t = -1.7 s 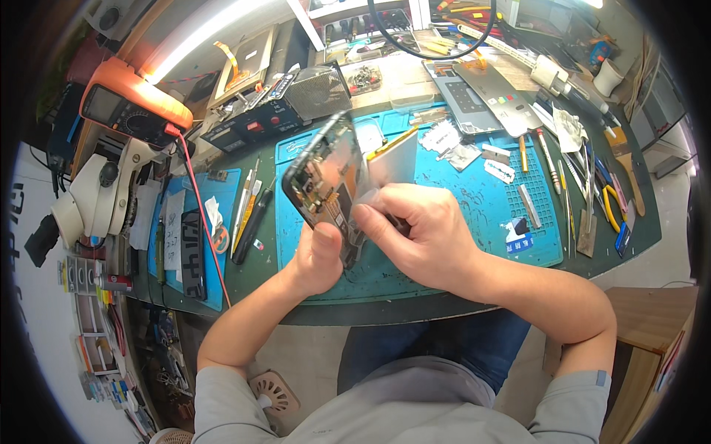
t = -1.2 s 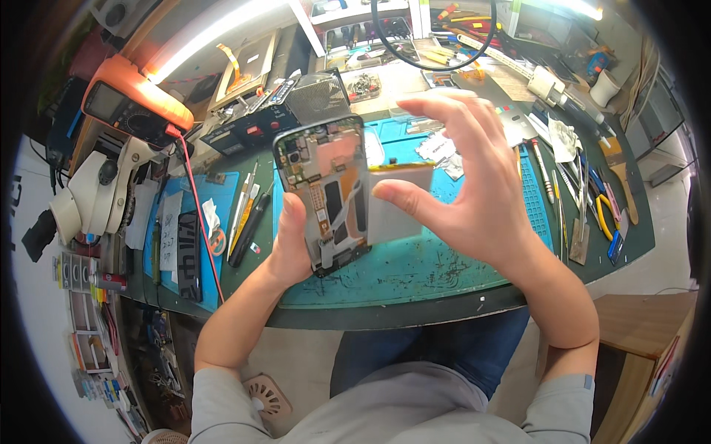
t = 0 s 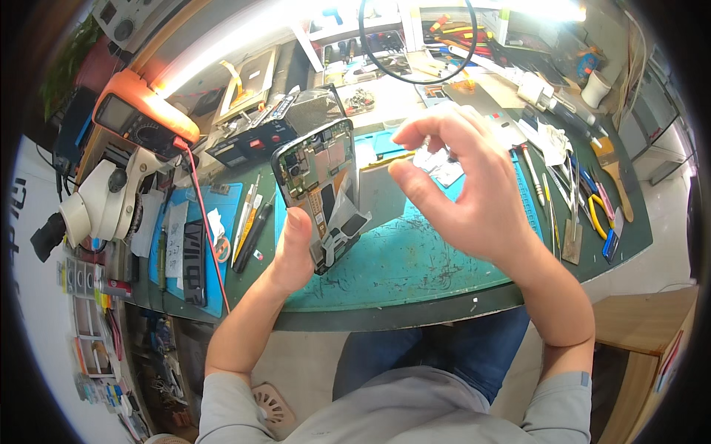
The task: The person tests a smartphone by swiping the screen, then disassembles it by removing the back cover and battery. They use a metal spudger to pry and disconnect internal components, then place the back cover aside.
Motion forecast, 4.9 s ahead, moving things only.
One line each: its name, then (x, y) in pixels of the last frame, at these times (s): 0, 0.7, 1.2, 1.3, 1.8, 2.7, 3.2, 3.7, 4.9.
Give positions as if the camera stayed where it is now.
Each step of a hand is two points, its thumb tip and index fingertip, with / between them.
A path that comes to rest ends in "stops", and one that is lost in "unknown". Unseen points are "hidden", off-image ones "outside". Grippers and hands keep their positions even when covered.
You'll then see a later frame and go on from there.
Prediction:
opened smartphone body: (322, 194) (323, 199) (318, 196) (312, 193) (322, 194) (356, 205) (344, 208) (345, 208) (354, 201)
silver phone battery with clear film: (384, 189) (382, 183) (382, 184) (377, 179) (387, 175) (412, 227) (403, 224) stops
left hand: (291, 211)/(352, 172) (294, 209)/(358, 185) (282, 204)/(352, 184) (281, 209)/(350, 183) (299, 230)/(350, 171) (320, 187)/(373, 174) (297, 197)/(362, 175) (299, 214)/(365, 172) (333, 204)/(367, 172)
right hand: (381, 185)/(401, 169) (363, 229)/(384, 235) (364, 233)/(383, 234) (359, 232)/(378, 233) (380, 186)/(392, 155) (392, 202)/(393, 186) (387, 220)/(393, 209) (381, 227)/(397, 220) (384, 228)/(399, 220)

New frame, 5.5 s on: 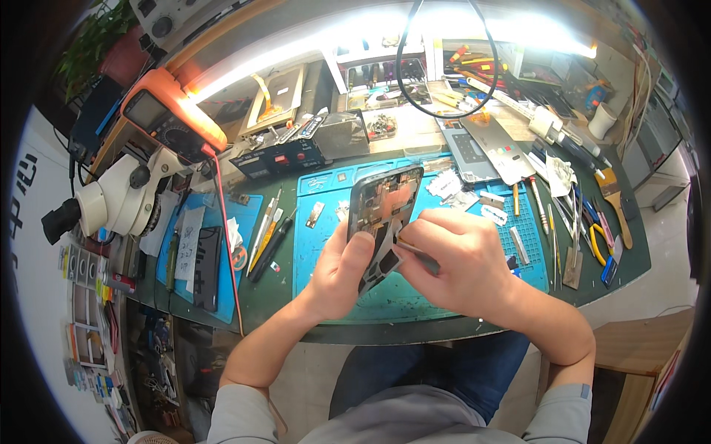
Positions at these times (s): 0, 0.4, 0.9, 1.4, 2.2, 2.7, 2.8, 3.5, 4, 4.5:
opened smartphone body: (383, 224) (381, 220) (383, 221) (358, 214) (301, 185) (282, 183) (304, 189) (396, 282) stops
silver phone battery with clear film: (420, 255) (416, 258) (414, 266) (403, 282) (387, 306) (370, 361) (361, 363) (414, 232) (412, 232) (394, 208)
left hand: (361, 232)/(391, 196) (364, 231)/(392, 199) (366, 234)/(393, 210) (329, 199)/(369, 191) (243, 177)/(325, 159) (230, 173)/(302, 156) (253, 168)/(325, 161) (390, 214)/(409, 221) (379, 217)/(404, 223) (376, 213)/(388, 199)
right hand: (401, 251)/(420, 250) (401, 254)/(417, 256) (400, 255)/(416, 256) (389, 292)/(400, 298) (382, 331)/(383, 332) (376, 381)/(386, 375) (378, 358)/(387, 347) (427, 212)/(415, 205) (409, 211)/(401, 188) (426, 202)/(406, 180)

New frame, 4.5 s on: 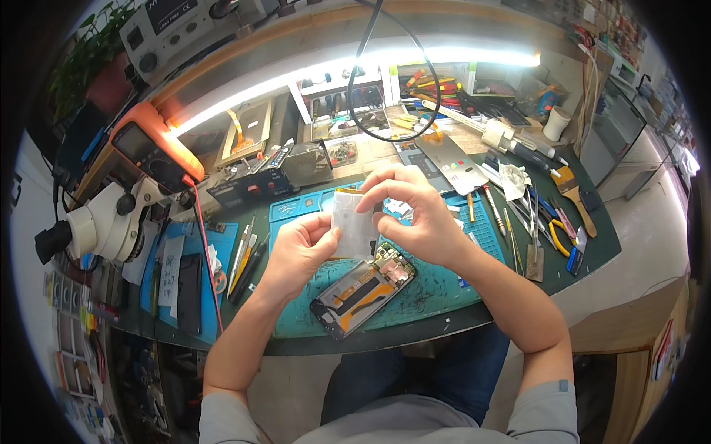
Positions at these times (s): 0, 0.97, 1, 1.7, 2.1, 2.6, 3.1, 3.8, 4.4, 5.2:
opened smartphone body: (362, 292) (362, 292) (362, 292) (362, 292) (362, 292) (362, 292) (362, 292) (362, 292) (362, 292) (376, 285)
silver phone battery with clear film: (355, 225) (339, 212) (337, 213) (342, 219) (340, 215) (341, 215) (333, 205) (348, 236) (457, 233) (465, 265)
left hand: (340, 232)/(351, 219) (322, 219)/(331, 205) (321, 218)/(330, 205) (327, 224)/(335, 213) (321, 221)/(332, 209) (320, 218)/(336, 209) (310, 213)/(325, 202) (336, 221)/(370, 241) (338, 305)/(346, 283) (358, 299)/(380, 273)
right hand: (382, 217)/(363, 199) (373, 203)/(373, 207) (374, 201)/(375, 206) (370, 210)/(372, 207) (375, 199)/(374, 188) (373, 196)/(368, 187) (365, 213)/(357, 195) (344, 247)/(360, 176) (467, 249)/(459, 235) (377, 340)/(371, 317)

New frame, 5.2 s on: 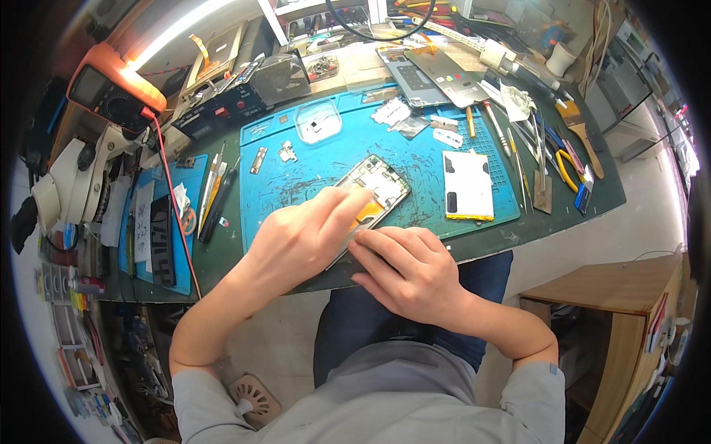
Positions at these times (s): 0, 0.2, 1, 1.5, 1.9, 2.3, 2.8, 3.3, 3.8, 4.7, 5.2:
opened smartphone body: (362, 205) (368, 203) (341, 211) stops
metal tweezers: hidden hidden hidden hidden hidden (521, 136) (530, 124) (535, 125) (540, 124) (573, 151) (374, 190)
left hand: (342, 225)/(367, 189) (348, 219)/(373, 180) (282, 191)/(293, 178) (297, 243)/(305, 202) (293, 232)/(300, 192) (284, 217)/(290, 175) (291, 216)/(285, 173) (295, 223)/(288, 177) (292, 221)/(286, 177) (294, 221)/(288, 176) (293, 220)/(286, 166)
right hand: (366, 274)/(357, 245) (366, 274)/(363, 248) (369, 268)/(361, 245) (373, 260)/(361, 240) (520, 166)/(521, 151) (533, 146)/(530, 137) (534, 139)/(535, 131) (538, 135)/(544, 134) (542, 138)/(545, 136) (582, 158)/(571, 136) (356, 207)/(342, 195)

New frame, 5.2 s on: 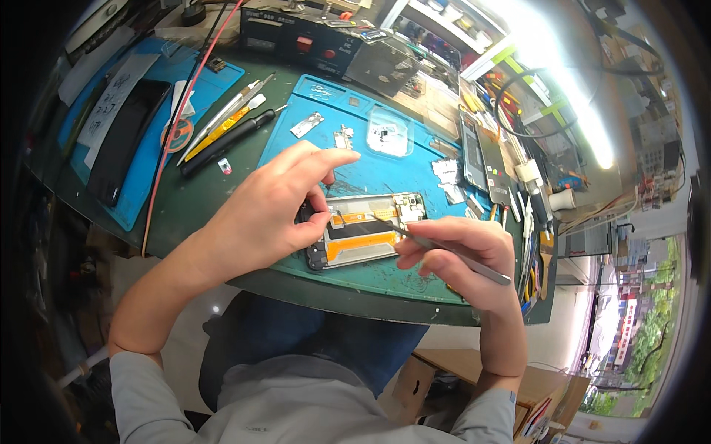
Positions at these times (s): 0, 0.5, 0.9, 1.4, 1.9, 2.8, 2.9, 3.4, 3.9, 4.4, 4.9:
metal tweezers: (450, 253) (411, 231) (411, 224) (422, 214) (457, 210) (420, 220) (421, 220) (417, 220) (412, 224) (410, 224) (418, 222)
left hand: (319, 216)/(356, 160) (320, 221)/(359, 161) (319, 217)/(357, 161) (323, 199)/(345, 169) (326, 212)/(329, 204) (324, 213)/(328, 203) (327, 212)/(331, 206) (326, 214)/(328, 206) (321, 216)/(324, 207) (322, 215)/(325, 206) (317, 204)/(320, 198)
right hand: (421, 255)/(412, 235) (370, 241)/(366, 234) (370, 233)/(365, 230) (399, 216)/(387, 219) (435, 206)/(417, 207) (390, 224)/(377, 222) (390, 224)/(378, 223) (388, 224)/(375, 221) (380, 230)/(370, 223) (378, 230)/(369, 222) (385, 223)/(377, 225)

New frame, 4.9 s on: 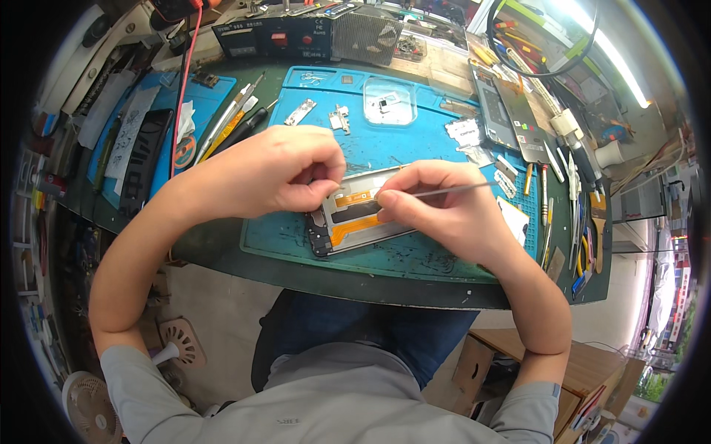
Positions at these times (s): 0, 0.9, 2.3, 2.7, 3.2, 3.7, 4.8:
opened smartphone body: (366, 212) (366, 212) (366, 212) (366, 212) (366, 212) (380, 199) (361, 94)
silver phone battery with clear film: (512, 225) (512, 225) (512, 225) (512, 225) (512, 225) (512, 225) (518, 139)
metal tweezers: (431, 192) (556, 229) (556, 229) (556, 229) (556, 229) (556, 229) hidden
small black adhesive strip: (339, 186) (447, 313) hidden hidden hidden hidden hidden
left hand: (319, 188)/(319, 182) (440, 297)/(448, 301) (420, 355)/(428, 321) (350, 328)/(359, 313) (311, 290)/(325, 244) (361, 250)/(363, 157) (312, 8)/(391, 58)
right hand: (387, 198)/(384, 201) (520, 286)/(531, 264) (473, 330)/(481, 318) (471, 309)/(471, 305) (483, 236)/(490, 233) (467, 321)/(472, 303) (524, 122)/(520, 109)

